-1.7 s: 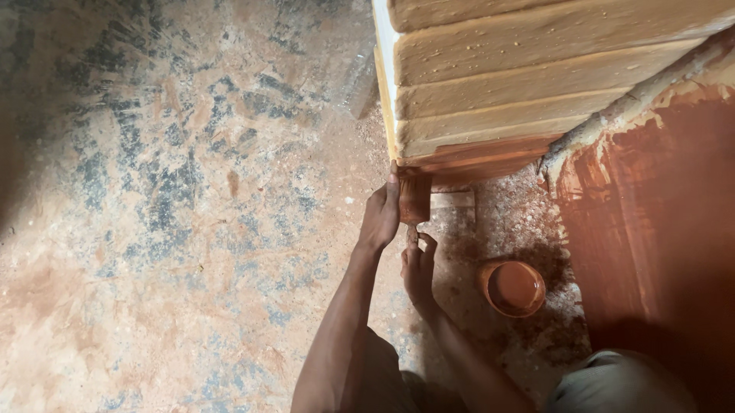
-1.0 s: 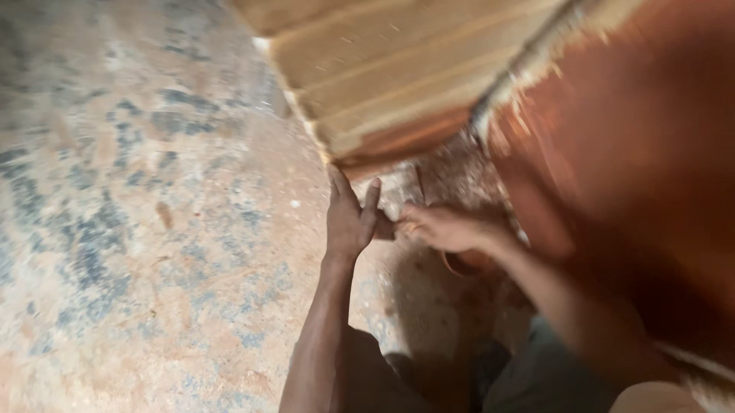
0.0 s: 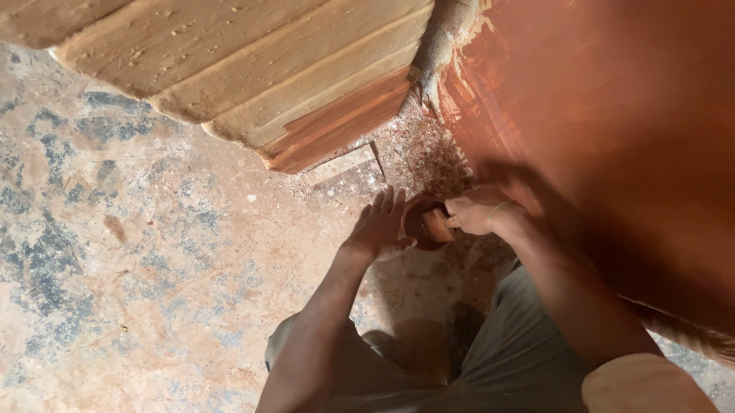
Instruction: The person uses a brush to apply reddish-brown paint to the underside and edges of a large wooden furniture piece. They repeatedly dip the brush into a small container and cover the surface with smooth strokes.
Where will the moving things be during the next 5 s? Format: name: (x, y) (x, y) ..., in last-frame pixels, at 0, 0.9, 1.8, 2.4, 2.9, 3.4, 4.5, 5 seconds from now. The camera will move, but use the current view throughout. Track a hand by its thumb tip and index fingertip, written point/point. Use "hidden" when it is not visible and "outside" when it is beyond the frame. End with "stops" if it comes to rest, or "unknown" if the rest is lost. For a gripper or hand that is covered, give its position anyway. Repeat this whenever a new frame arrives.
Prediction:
wide wooden-handled paintbrush: (441, 224) (440, 212) (444, 212) (437, 211) (449, 210) (384, 171) (349, 183) (392, 152)
left hand: (416, 244)/(402, 189) (391, 231)/(371, 180) (390, 230)/(370, 178) (388, 228)/(367, 176) (327, 180)/(296, 162) (305, 175)/(271, 163) (297, 171)/(265, 163) (299, 174)/(263, 166)
right hand: (455, 221)/(456, 215) (474, 208)/(471, 209) (482, 208)/(476, 207) (475, 207)/(474, 206) (483, 205)/(479, 204) (422, 185)/(415, 176) (381, 200)/(365, 188) (397, 168)/(397, 160)

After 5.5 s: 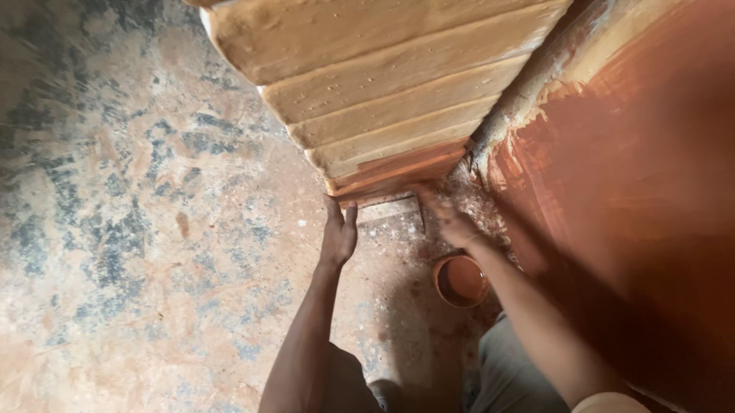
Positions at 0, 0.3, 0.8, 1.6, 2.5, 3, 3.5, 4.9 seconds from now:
wide wooden-handled paintbrush: (430, 200) (463, 197) (411, 203) (413, 199) (452, 196) (480, 198) (394, 224) (460, 201)
left hand: (353, 201)/(327, 186) (356, 201)/(329, 191) (356, 201)/(328, 189) (353, 197)/(320, 189) (365, 195)/(330, 190) (357, 193)/(333, 187) (347, 197)/(338, 190) (337, 192)/(340, 184)
right hand: (445, 220)/(437, 193) (462, 215)/(462, 214) (438, 231)/(418, 210) (437, 228)/(420, 209) (455, 210)/(454, 216) (472, 243)/(478, 224) (416, 255)/(414, 244) (464, 219)/(464, 216)

